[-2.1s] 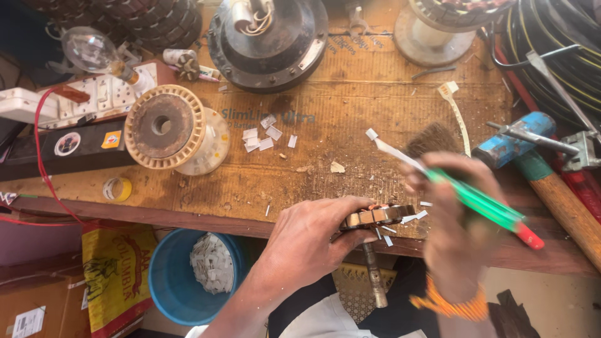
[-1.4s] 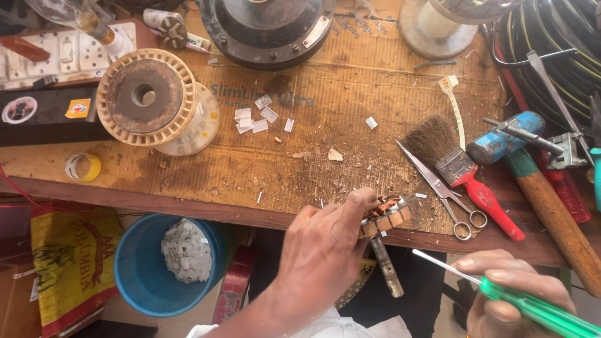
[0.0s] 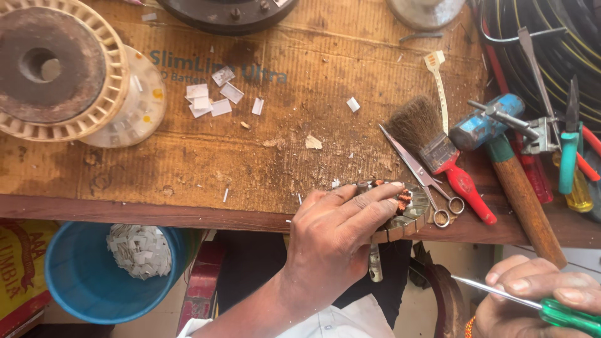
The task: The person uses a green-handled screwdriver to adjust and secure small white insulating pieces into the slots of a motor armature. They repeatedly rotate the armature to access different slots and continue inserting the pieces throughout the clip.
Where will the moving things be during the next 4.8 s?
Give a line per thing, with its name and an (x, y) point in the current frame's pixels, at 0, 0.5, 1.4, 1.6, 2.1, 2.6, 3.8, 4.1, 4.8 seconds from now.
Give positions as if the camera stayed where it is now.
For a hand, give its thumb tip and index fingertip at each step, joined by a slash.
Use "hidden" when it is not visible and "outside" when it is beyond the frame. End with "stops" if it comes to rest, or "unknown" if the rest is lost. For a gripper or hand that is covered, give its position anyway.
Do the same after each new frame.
green-handled screwdriver: (549, 310) (528, 302) (483, 286) (465, 287) (442, 283) (459, 281) (360, 77) (360, 76) (524, 142)
motor armature with copper windings and shaft: (380, 212) (379, 214) (382, 214) (383, 214) (380, 212) (377, 207) (346, 192) (345, 190) (384, 172)
left hand: (370, 224)/(392, 204) (373, 233)/(396, 207) (379, 240)/(402, 209) (374, 228)/(398, 203) (374, 229)/(392, 203) (371, 214)/(384, 191) (350, 208)/(355, 156) (342, 209)/(348, 174) (372, 197)/(385, 152)
right hand: (574, 331)/(563, 288) (529, 308)/(538, 274) (449, 258)/(462, 251) (437, 263)/(454, 256) (422, 283)/(443, 262) (476, 281)/(455, 253) (343, 89)/(341, 77) (342, 89)/(341, 78) (538, 137)/(498, 129)

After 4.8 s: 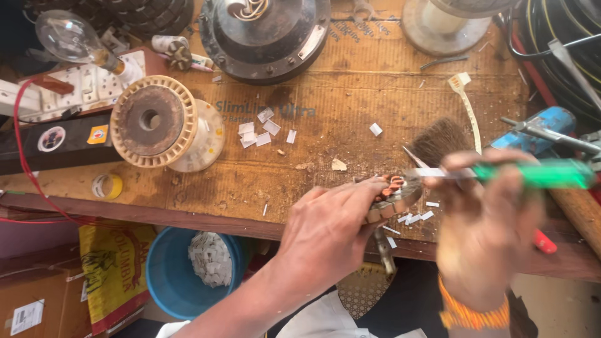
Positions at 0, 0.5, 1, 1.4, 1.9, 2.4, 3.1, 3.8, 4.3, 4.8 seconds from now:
green-handled screwdriver: (502, 173) (527, 239) (585, 251) (574, 317) (515, 311) (498, 293) (460, 269) (484, 325) (492, 217) (412, 171)
motor armature with copper windings and shaft: (383, 202) (372, 182) (373, 172) (402, 233) (416, 236) (414, 235) (408, 234) (410, 228) (402, 233) (367, 201)
left hand: (375, 224)/(381, 185) (379, 196)/(379, 173) (371, 187)/(368, 171) (403, 252)/(403, 221) (416, 254)/(418, 222) (413, 255)/(416, 220) (398, 253)/(416, 210) (410, 254)/(429, 204) (399, 257)/(413, 202) (355, 224)/(340, 181)
right hand: (509, 168)/(482, 161) (538, 261)/(522, 231) outside/(576, 252) (567, 325)/(561, 297) (502, 321)/(527, 290) (486, 301)/(508, 278) (464, 275)/(460, 258) (455, 314)/(484, 296) (468, 210)/(454, 196) (395, 154)/(393, 151)

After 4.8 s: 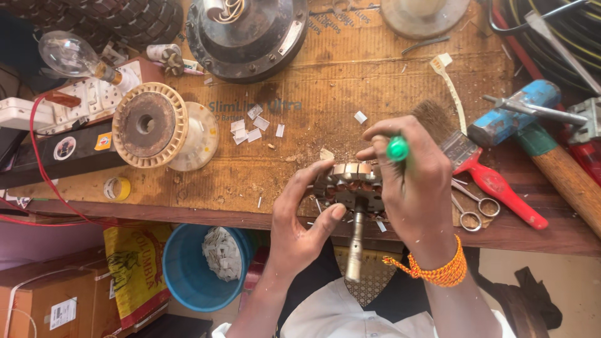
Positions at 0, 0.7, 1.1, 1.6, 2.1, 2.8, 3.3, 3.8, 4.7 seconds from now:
green-handled screwdriver: (394, 150) (396, 191) (408, 185) (404, 183) (409, 166) (396, 182) (397, 184) (393, 181) (393, 179)
motor armature with copper windings and shaft: (355, 184) (351, 196) (352, 201) (352, 209) (357, 201) (355, 208) (357, 207) (354, 205) (350, 204)
left hand: (344, 206)/(328, 165) (346, 197)/(334, 176) (331, 203)/(336, 185) (348, 225)/(349, 193) (357, 217)/(351, 184) (333, 220)/(339, 190) (336, 219)/(340, 192) (333, 221)/(335, 188) (337, 215)/(333, 186)
right hand: (375, 134)/(375, 131) (364, 179)/(365, 167) (384, 180)/(381, 166) (376, 175)/(379, 159) (386, 157)/(388, 147) (368, 170)/(371, 161) (369, 173)/(374, 165) (367, 172)/(371, 160) (365, 171)/(370, 157)

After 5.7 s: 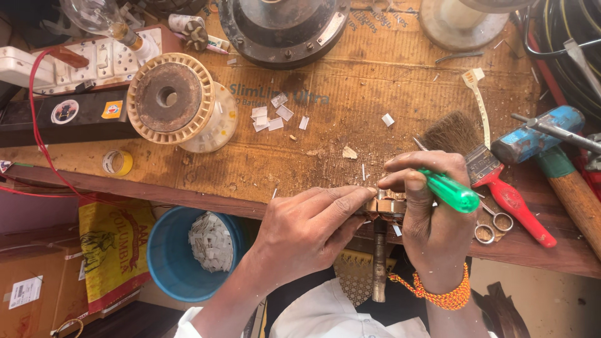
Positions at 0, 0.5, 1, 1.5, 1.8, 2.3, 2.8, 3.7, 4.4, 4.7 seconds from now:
green-handled screwdriver: (435, 183) (436, 176) (426, 175) (424, 180) (424, 180) (422, 187) (427, 179) (444, 256) (435, 251) (437, 248)
motor armature with copper windings and shaft: (382, 207) (380, 203) (376, 199) (375, 200) (375, 200) (374, 204) (373, 200) (367, 191) stops
left hand: (360, 222)/(370, 189) (359, 216)/(360, 190) (352, 206)/(354, 182) (351, 208)/(356, 176) (351, 212)/(358, 179) (354, 214)/(356, 185) (345, 205)/(344, 180) (348, 208)/(340, 180) stops
right hand: (409, 173)/(407, 163) (411, 161)/(406, 156) (402, 164)/(400, 157) (398, 169)/(398, 159) (399, 169)/(397, 162) (398, 179)/(397, 167) (418, 176)/(408, 161) (414, 249)/(425, 228) (405, 247)/(415, 222) (409, 243)/(420, 222)

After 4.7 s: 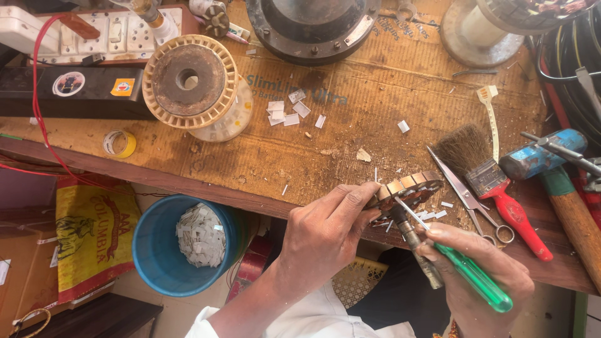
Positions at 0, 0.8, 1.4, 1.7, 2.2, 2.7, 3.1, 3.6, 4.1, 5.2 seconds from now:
green-handled screwdriver: (451, 254) (447, 264) (446, 263) (446, 263) (451, 235) (449, 234) (448, 235) (449, 243) (445, 241) (457, 276)
motor armature with copper windings and shaft: (398, 196) (402, 197) (402, 196) (401, 196) (402, 200) (400, 202) (402, 201) (408, 208) (408, 211) (405, 206)
left hand: (375, 213)/(375, 184) (378, 214)/(380, 186) (378, 216)/(379, 186) (377, 217)/(380, 185) (378, 218)/(381, 189) (379, 218)/(377, 196) (382, 217)/(376, 199) (391, 226)/(386, 202) (393, 231)/(389, 204) (380, 225)/(379, 199)
right hand: (422, 249)/(436, 229) (419, 258)/(430, 237) (420, 258)/(430, 237) (421, 259)/(429, 237) (436, 241)/(432, 221) (439, 240)/(429, 224) (436, 241)/(427, 225) (444, 252)/(433, 235) (444, 250)/(432, 233) (425, 261)/(439, 238)

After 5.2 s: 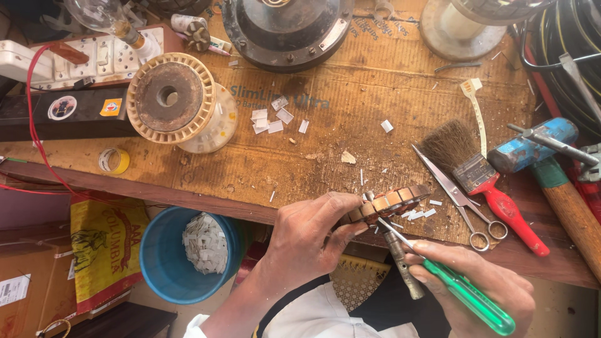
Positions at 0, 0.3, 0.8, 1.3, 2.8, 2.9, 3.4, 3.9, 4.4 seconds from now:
green-handled screwdriver: (443, 276) (441, 276) (437, 278) (429, 294) (429, 288) (429, 287) (424, 290) (423, 286) (458, 295)
left hand: (363, 228)/(357, 201) (363, 229)/(359, 205) (363, 230)/(358, 207) (362, 229)/(358, 205) (367, 233)/(367, 208) (366, 232)/(367, 208) (365, 229)/(363, 204) (377, 234)/(381, 194) (376, 224)/(378, 196)
right hand: (412, 262)/(424, 238) (410, 263)/(422, 241) (407, 264)/(419, 242) (398, 280)/(405, 259) (401, 274)/(419, 252) (401, 273)/(418, 250) (396, 271)/(410, 254) (393, 268)/(403, 248) (429, 288)/(440, 261)

